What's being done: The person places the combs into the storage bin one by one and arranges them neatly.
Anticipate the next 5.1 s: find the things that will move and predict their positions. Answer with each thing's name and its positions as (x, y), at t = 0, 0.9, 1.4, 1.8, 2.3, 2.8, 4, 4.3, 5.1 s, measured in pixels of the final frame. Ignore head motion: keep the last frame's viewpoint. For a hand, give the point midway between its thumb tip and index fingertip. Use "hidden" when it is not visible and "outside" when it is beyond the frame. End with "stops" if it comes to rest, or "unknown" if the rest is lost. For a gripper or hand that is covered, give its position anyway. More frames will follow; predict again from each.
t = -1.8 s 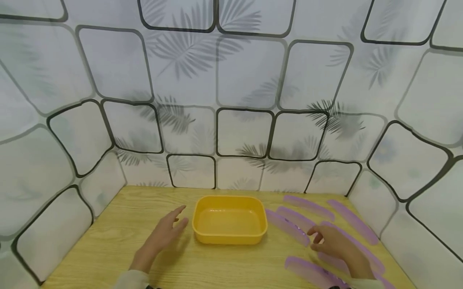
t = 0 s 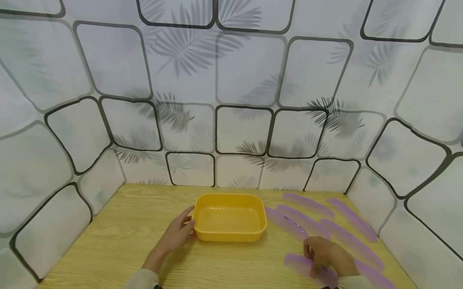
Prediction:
purple plastic comb: (311, 268) (308, 255) (307, 246) (307, 239) (305, 232) (300, 222) (278, 214) (273, 212) (258, 206)
right hand: (309, 264) (299, 243) (297, 230) (296, 221) (295, 215) (289, 204) (269, 197) (263, 197) (250, 196)

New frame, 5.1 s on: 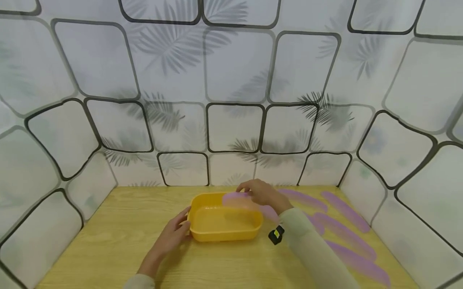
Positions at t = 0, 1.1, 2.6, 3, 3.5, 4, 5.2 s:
purple plastic comb: (252, 204) (231, 205) (224, 224) stops
right hand: (244, 194) (225, 197) (219, 214) (217, 215) (217, 219) (221, 211) (259, 197)

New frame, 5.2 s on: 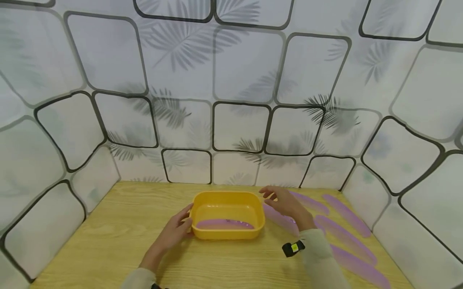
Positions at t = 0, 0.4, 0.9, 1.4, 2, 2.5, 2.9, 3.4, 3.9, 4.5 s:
right hand: (262, 197) (272, 203) (278, 212) (283, 217) (285, 220) (284, 222) (283, 222) (286, 221) (287, 219) (292, 216)

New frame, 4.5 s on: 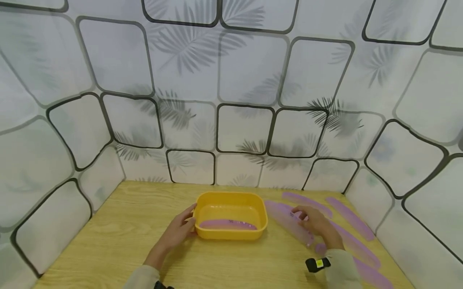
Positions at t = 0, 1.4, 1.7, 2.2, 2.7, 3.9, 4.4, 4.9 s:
purple plastic comb: (289, 221) (291, 209) (284, 206) (270, 205) (257, 204) (235, 208) (231, 209) (231, 210)
right hand: (295, 218) (291, 199) (282, 196) (269, 197) (257, 196) (237, 199) (236, 203) (237, 204)

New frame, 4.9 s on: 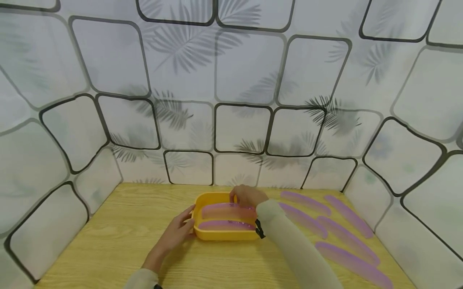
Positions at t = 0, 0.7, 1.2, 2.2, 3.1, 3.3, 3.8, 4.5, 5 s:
right hand: (236, 204) (235, 205) (244, 203) (288, 221) (331, 239) (333, 240) (338, 244) (336, 248) (338, 250)

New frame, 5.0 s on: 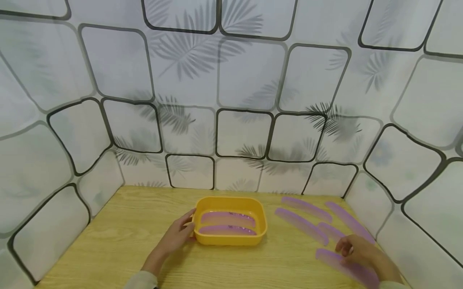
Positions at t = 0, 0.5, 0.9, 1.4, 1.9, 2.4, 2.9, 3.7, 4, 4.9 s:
purple plastic comb: (351, 268) (350, 268) (346, 266) (341, 260) (334, 251) (322, 242) (312, 233) (296, 223) (288, 219) (270, 216)
right hand: (339, 256) (338, 259) (334, 255) (326, 247) (321, 238) (309, 228) (302, 221) (284, 210) (277, 208) (257, 207)

